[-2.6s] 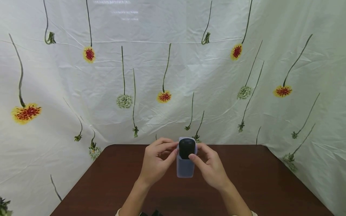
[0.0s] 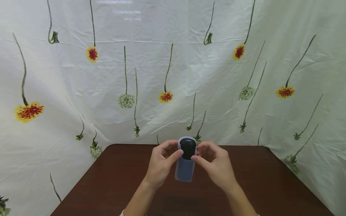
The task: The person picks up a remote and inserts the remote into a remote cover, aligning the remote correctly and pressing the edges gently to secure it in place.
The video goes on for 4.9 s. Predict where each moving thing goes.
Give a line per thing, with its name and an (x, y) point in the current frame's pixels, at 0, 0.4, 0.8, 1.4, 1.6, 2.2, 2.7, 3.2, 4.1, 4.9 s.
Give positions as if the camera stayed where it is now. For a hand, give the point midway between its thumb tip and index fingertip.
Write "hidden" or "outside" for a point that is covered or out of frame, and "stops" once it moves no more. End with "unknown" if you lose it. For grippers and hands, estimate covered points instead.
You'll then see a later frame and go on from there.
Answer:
black remote control: (187, 155) (187, 155) (187, 154) (188, 156) (189, 156) (188, 156) (187, 154) (189, 159) (191, 156) (191, 150)
translucent silicone remote cover: (185, 160) (187, 160) (186, 158) (186, 161) (187, 162) (187, 161) (186, 159) (188, 162) (190, 159) (190, 148)
left hand: (177, 148) (177, 148) (177, 147) (179, 149) (181, 149) (182, 149) (179, 149) (182, 154) (184, 153) (182, 151)
right hand: (187, 154) (191, 150) (192, 149) (189, 155) (191, 155) (192, 150) (190, 149) (191, 156) (193, 151) (195, 147)

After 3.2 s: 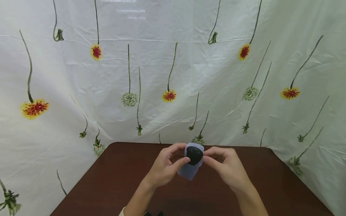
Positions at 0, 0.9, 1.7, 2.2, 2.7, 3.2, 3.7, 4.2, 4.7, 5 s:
black remote control: (192, 159) (194, 157) (194, 150) (192, 152) (193, 156) (193, 157) (192, 159) (189, 157) (191, 155) (193, 154)
translucent silicone remote cover: (191, 163) (193, 159) (193, 148) (191, 152) (193, 155) (192, 159) (194, 155) (192, 155) (193, 155) (194, 152)
left hand: (185, 154) (187, 153) (184, 151) (184, 150) (185, 155) (182, 154) (177, 154) (175, 152) (178, 149) (181, 153)
right hand: (194, 157) (196, 151) (198, 148) (194, 149) (196, 154) (186, 157) (184, 160) (182, 159) (184, 156) (185, 155)

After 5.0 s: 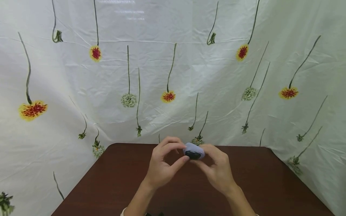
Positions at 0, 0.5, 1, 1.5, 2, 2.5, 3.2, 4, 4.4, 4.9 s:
right hand: (184, 155) (185, 158) (190, 156) (193, 158) (195, 157) (196, 151) (192, 151) (186, 159) (182, 157) (182, 158)

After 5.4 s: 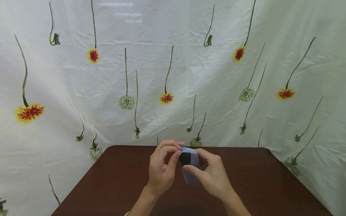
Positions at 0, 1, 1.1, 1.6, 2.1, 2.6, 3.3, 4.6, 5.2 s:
black remote control: (189, 163) (192, 161) (191, 161) (192, 159) (189, 158) (188, 159) (191, 164) (192, 154) (188, 145)
translucent silicone remote cover: (190, 164) (192, 162) (191, 163) (191, 160) (189, 159) (188, 160) (191, 165) (192, 154) (188, 145)
left hand: (175, 152) (182, 152) (182, 152) (186, 155) (182, 150) (181, 150) (182, 152) (175, 151) (178, 150)
right hand: (177, 161) (192, 151) (191, 152) (195, 152) (192, 152) (189, 150) (188, 149) (184, 154) (186, 151)

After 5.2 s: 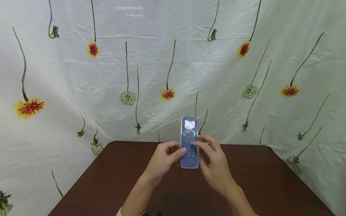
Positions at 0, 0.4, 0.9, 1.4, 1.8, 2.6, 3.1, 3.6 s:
black remote control: (190, 143) (191, 140) (195, 148) (193, 149) (192, 151) (191, 155) (190, 163) (189, 170)
translucent silicone remote cover: (190, 143) (191, 140) (195, 148) (193, 149) (192, 151) (191, 155) (190, 163) (189, 170)
left hand: (180, 148) (182, 147) (185, 149) (182, 149) (181, 149) (179, 150) (178, 157) (178, 165)
right hand: (188, 149) (192, 143) (189, 144) (188, 146) (187, 145) (186, 150) (185, 157) (184, 164)

